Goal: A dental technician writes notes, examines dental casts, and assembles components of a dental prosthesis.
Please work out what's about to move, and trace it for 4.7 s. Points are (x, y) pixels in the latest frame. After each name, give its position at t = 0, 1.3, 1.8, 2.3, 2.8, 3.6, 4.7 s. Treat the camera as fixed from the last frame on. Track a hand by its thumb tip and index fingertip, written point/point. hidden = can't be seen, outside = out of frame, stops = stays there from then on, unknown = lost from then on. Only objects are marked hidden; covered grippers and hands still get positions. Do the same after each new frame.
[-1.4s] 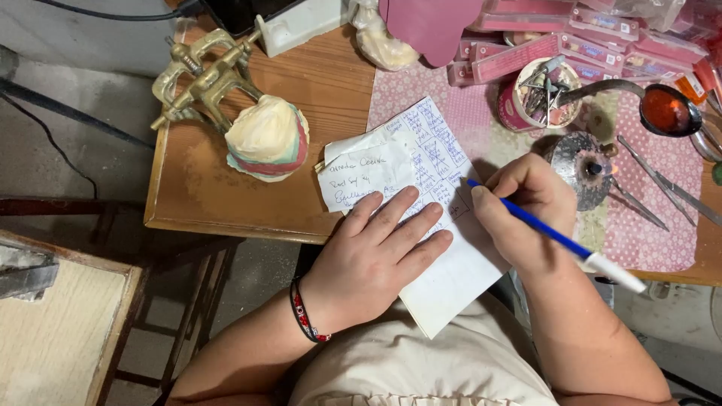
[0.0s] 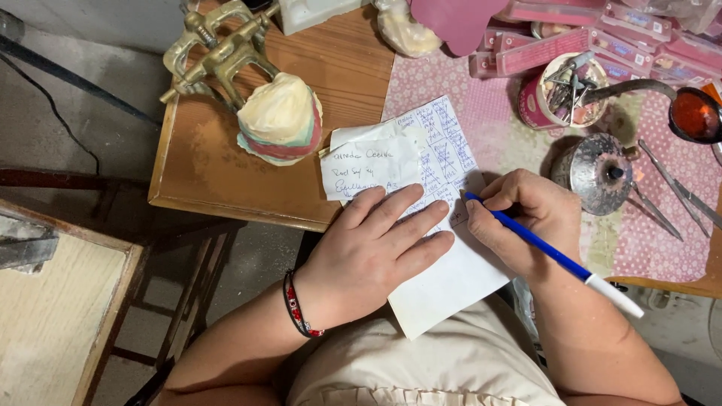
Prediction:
blue pen with white cap: (553, 254) (556, 254) (557, 258) (555, 258) (552, 259) (557, 263) (567, 266)
right hand: (468, 206)/(491, 222) (474, 201)/(498, 223) (470, 208)/(492, 229) (474, 204)/(498, 228) (474, 201)/(498, 226) (472, 211)/(493, 231) (477, 209)/(505, 234)

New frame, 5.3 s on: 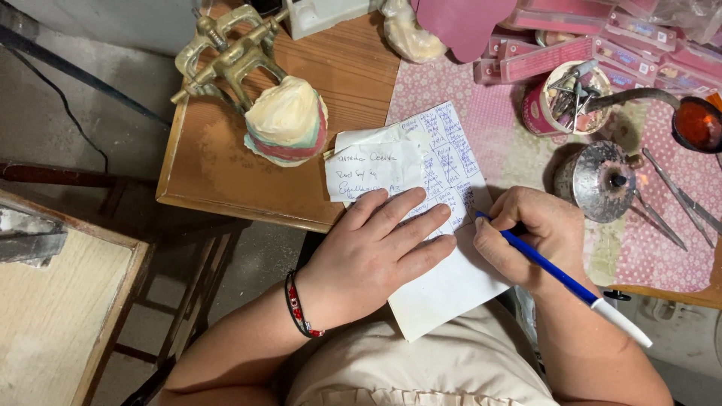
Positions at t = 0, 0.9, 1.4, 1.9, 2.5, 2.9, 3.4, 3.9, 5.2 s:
blue pen with white cap: (563, 277) (567, 279) (576, 282) (573, 284) (568, 282) (578, 281) (576, 280) (571, 274) (703, 119)
small crumpled note: (375, 167) (375, 167) (375, 167) (375, 167) (375, 167) (375, 167) (375, 167) (375, 167) (399, 175)
left hand: (429, 246)/(447, 239) (429, 248)/(448, 241) (431, 247)/(450, 241) (429, 247)/(451, 241) (431, 245)/(449, 241) (429, 246)/(449, 240) (428, 245)/(448, 241) (429, 246)/(446, 242) (327, 238)/(366, 209)
right hand: (477, 221)/(500, 244) (478, 225)/(503, 247) (484, 227)/(510, 251) (482, 229)/(506, 253) (481, 227)/(506, 249) (486, 228)/(509, 250) (485, 224)/(509, 248) (482, 222)/(508, 244) (717, 166)/(706, 185)

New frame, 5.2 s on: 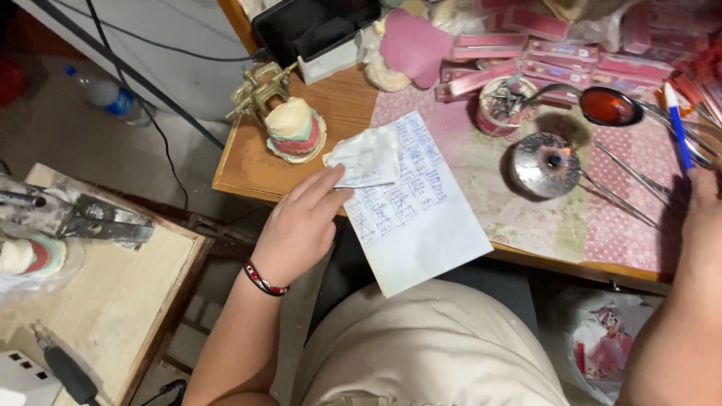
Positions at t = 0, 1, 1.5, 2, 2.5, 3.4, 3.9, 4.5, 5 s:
blue pen with white cap: (678, 127) (655, 138) stops
large handwritten paper sheet: (411, 208) outside hidden hidden hidden hidden hidden hidden hidden
small crumpled note: (363, 159) (343, 156) (334, 155) (317, 157) (259, 281) (166, 271) (115, 265) stops
brass articulator with cream-topped casts and red wax: (279, 113) (279, 113) (279, 113) (279, 113) (256, 104) (81, 275) stops
brass articulator with mint-green casts: (25, 255) (25, 255) (25, 255) (25, 255) (25, 255) (25, 255) outside outside (386, 153)
pink wax upper denture: (41, 256) (41, 256) (41, 256) (41, 256) (41, 256) (41, 256) (28, 250) outside (379, 135)
double-ended metal wax spatula: (635, 175) (635, 175) (635, 175) (635, 175) hidden hidden hidden hidden (610, 167)
right hand: (698, 167)/(696, 186) outside outside (487, 275)/(457, 264) (276, 151)/(255, 82) (132, 295)/(79, 265) (191, 293)/(142, 281) (346, 295)/(334, 281) (644, 200)/(646, 191)

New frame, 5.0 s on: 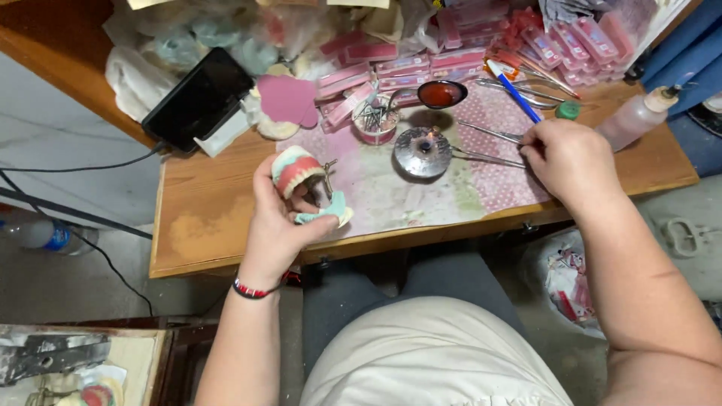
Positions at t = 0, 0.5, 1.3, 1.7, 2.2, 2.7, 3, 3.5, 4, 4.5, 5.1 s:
brass articulator with mint-green casts: (312, 188) (311, 181) (335, 203) (337, 206) (330, 209) (333, 211) (336, 210) (320, 198) (286, 196) (358, 261) (659, 319)
pink wax upper denture: (300, 176) (301, 166) (342, 205) (345, 204) (340, 207) (342, 210) (345, 211) (321, 189) (350, 179) (336, 180) (336, 180)
double-ended metal wax spatula: (496, 133) (534, 136) (427, 179) (423, 189) (422, 192) (404, 160) (399, 195) (364, 210) (379, 216) (601, 226) outside
left hand: (333, 220)/(286, 160) (312, 186)/(282, 152) (315, 196)/(328, 160) (333, 195)/(331, 163) (336, 197)/(327, 167) (321, 198)/(329, 169) (334, 198)/(327, 166) (322, 188)/(308, 153) (296, 172)/(268, 140) (369, 237)/(360, 187) (689, 303)/(701, 261)
right hand: (532, 148)/(530, 141) (552, 146)/(540, 127) (366, 192)/(379, 186) (361, 198)/(374, 194) (357, 203)/(370, 202) (356, 193)/(366, 182) (345, 201)/(353, 200) (324, 193)/(340, 186) (354, 194)/(362, 185) (573, 215)/(563, 205) outside

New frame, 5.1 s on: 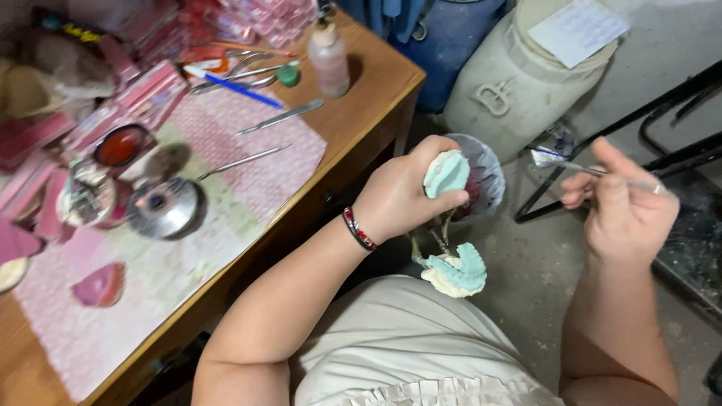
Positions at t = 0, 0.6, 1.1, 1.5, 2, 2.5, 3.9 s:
brass articulator with mint-green casts: (449, 226) (490, 173) (493, 171) (495, 188) (494, 176) (494, 176) (498, 164)
double-ended metal wax spatula: (598, 173) (583, 161) (571, 164) (584, 148) (576, 172) (591, 158) (619, 141)
left hand: (461, 198)/(454, 154) (501, 146)/(506, 112) (495, 139)/(501, 116) (505, 156)/(504, 126) (505, 148)/(500, 123) (505, 151)/(506, 119) (506, 141)/(516, 103)
right hand: (603, 168)/(588, 153) (516, 151)/(523, 137) (516, 152)/(517, 150) (539, 125)/(542, 141) (514, 159)/(515, 151) (519, 144)/(532, 144) (558, 121)/(570, 129)

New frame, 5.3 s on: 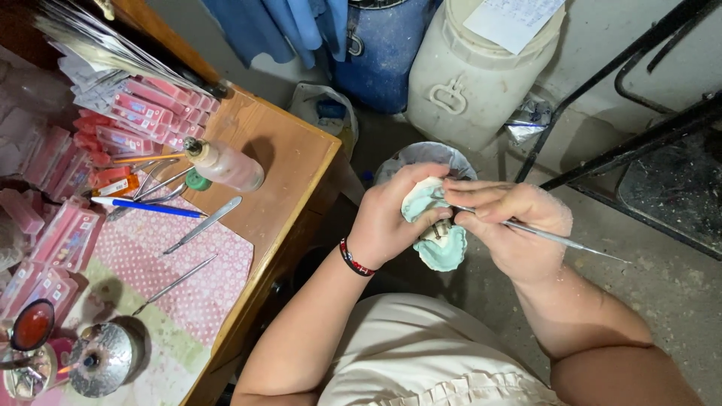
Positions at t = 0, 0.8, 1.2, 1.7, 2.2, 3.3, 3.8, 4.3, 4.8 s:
brass articulator with mint-green casts: (434, 224) (436, 223) (411, 208) outside outside outside outside outside outside
pink wax upper denture: outside outside outside outside outside outside outside (134, 390) (332, 287)
double-ended metal wax spatula: (537, 232) (530, 239) (511, 151) (416, 147) (202, 212) (206, 192) (179, 234) stops
flat-handled metal scalpel: (203, 224) (203, 224) (203, 224) (203, 224) (203, 224) (230, 180) outside (186, 391) hidden
left hand: (454, 210)/(445, 163) (450, 210)/(433, 169) (423, 188)/(396, 147) outside/(128, 395) outside outside outside outside (357, 325)/(345, 253)
right hand: (454, 218)/(477, 219) (451, 205)/(473, 219) (475, 149)/(484, 156) (418, 156)/(421, 149) (222, 206)/(206, 200) (244, 188)/(233, 183) outside (172, 357)/(135, 397) (398, 255)/(393, 209)

